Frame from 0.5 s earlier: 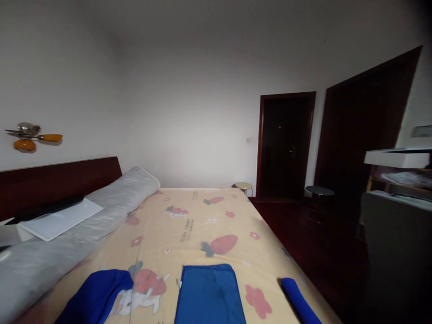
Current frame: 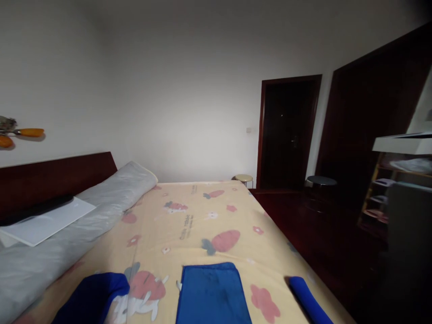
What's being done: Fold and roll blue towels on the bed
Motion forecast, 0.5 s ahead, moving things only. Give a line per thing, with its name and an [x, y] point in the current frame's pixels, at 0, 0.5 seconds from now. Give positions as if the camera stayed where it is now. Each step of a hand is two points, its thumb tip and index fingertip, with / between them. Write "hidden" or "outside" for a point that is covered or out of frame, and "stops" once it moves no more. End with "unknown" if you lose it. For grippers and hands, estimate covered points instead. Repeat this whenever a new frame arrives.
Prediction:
left hand: [155, 292]/[162, 269] [203, 296]/[205, 280]

